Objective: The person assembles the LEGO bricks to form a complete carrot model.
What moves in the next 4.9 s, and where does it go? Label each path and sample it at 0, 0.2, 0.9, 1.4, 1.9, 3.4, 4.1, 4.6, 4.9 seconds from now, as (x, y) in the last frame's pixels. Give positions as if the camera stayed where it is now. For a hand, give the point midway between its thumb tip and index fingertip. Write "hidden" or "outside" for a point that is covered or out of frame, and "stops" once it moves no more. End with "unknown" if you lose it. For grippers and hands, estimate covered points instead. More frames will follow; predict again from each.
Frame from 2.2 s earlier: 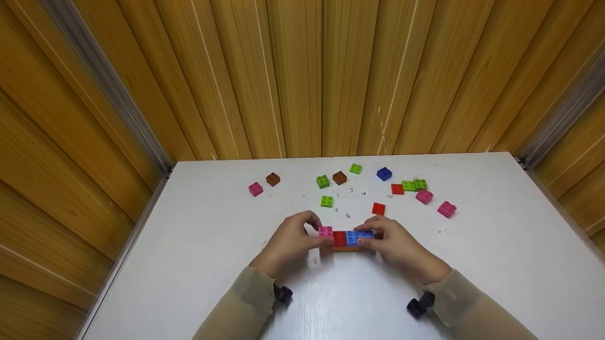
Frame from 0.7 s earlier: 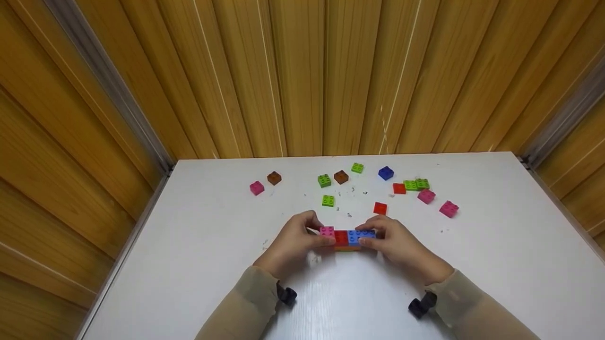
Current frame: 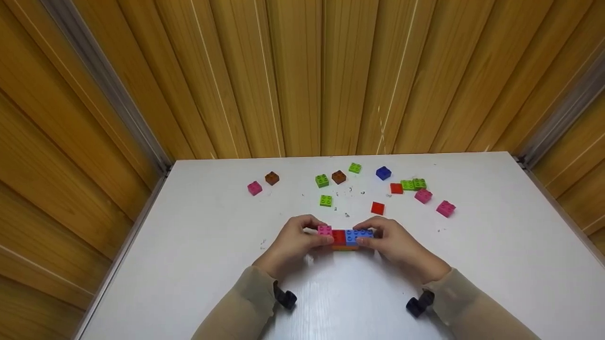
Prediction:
pink square LEGO brick: (445, 209) (445, 209) (447, 209) (448, 209) (447, 208) (389, 217) (371, 230) stops
right hand: (360, 238) (360, 238) (415, 200) (450, 207) (454, 211) (391, 222) (375, 234) (371, 234) (371, 231)

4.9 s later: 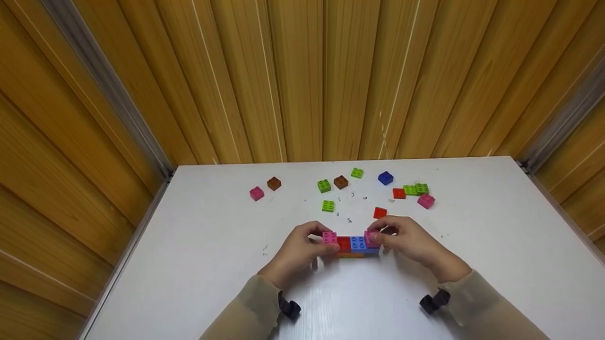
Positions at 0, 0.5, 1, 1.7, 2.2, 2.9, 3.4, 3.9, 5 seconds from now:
pink square LEGO brick: (256, 194) (256, 194) (256, 194) (256, 194) (256, 194) (256, 194) (256, 194) (257, 193) (278, 185)
left hand: (341, 245) (341, 245) (340, 245) (341, 245) (341, 244) (339, 241) (268, 197) (256, 195) (282, 190)

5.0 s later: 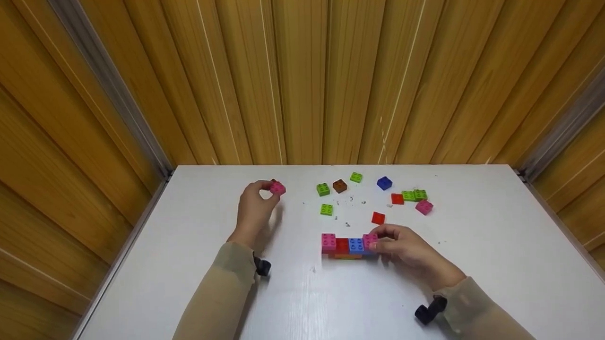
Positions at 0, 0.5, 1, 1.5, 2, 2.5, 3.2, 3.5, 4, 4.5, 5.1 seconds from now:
pink square LEGO brick: (277, 188) (306, 190) (326, 209) (338, 227) (343, 236) stops
left hand: (281, 192) (311, 194) (331, 214) (342, 229) (347, 240) stops

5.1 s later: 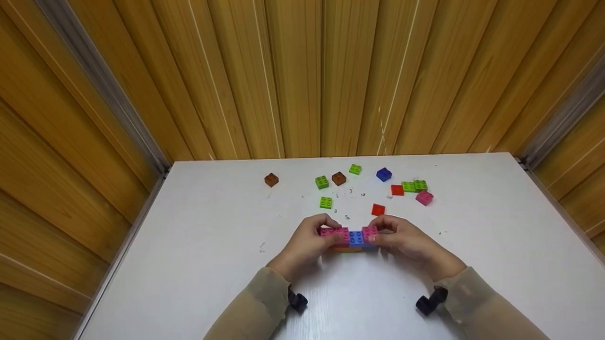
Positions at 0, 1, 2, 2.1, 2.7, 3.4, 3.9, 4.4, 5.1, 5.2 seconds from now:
pink square LEGO brick: (424, 197) hidden (424, 198) (424, 197) (425, 198) (415, 194) (400, 194) (382, 200) (364, 215) (361, 217)
right hand: (373, 237) (416, 189) (433, 197) (432, 198) (432, 199) (421, 194) (405, 195) (389, 203) (371, 219) (368, 222)

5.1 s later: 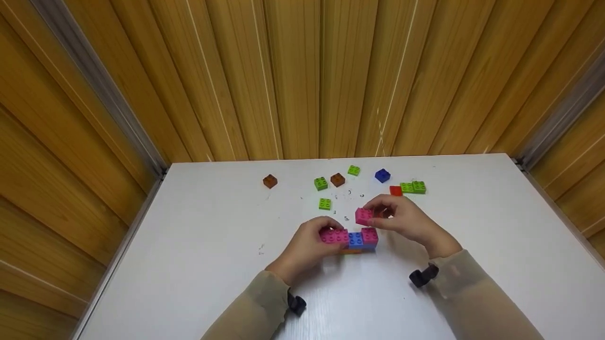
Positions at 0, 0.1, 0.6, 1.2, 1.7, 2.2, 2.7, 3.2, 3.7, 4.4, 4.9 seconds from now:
pink square LEGO brick: (364, 216) (361, 218) (356, 230) (356, 233) stops
left hand: (350, 240) (350, 240) (350, 240) (350, 241) (350, 241) (350, 240) (351, 241) (350, 241) (351, 241) (329, 213) (287, 180)
right hand: (370, 220) (368, 223) (362, 233) (362, 237) (361, 239) (361, 240) (362, 240) (360, 239) (372, 235) stops

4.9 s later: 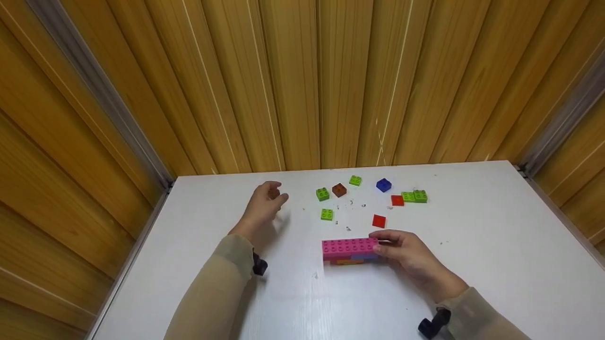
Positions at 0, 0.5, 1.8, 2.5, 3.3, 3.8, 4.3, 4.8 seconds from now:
brown square LEGO brick: (272, 192) (273, 192) (276, 190) (289, 205) (300, 216) (308, 222) (325, 235) (333, 240)
left hand: (289, 192) (278, 192) (280, 193) (295, 209) (303, 220) (312, 226) (329, 240) (337, 244)

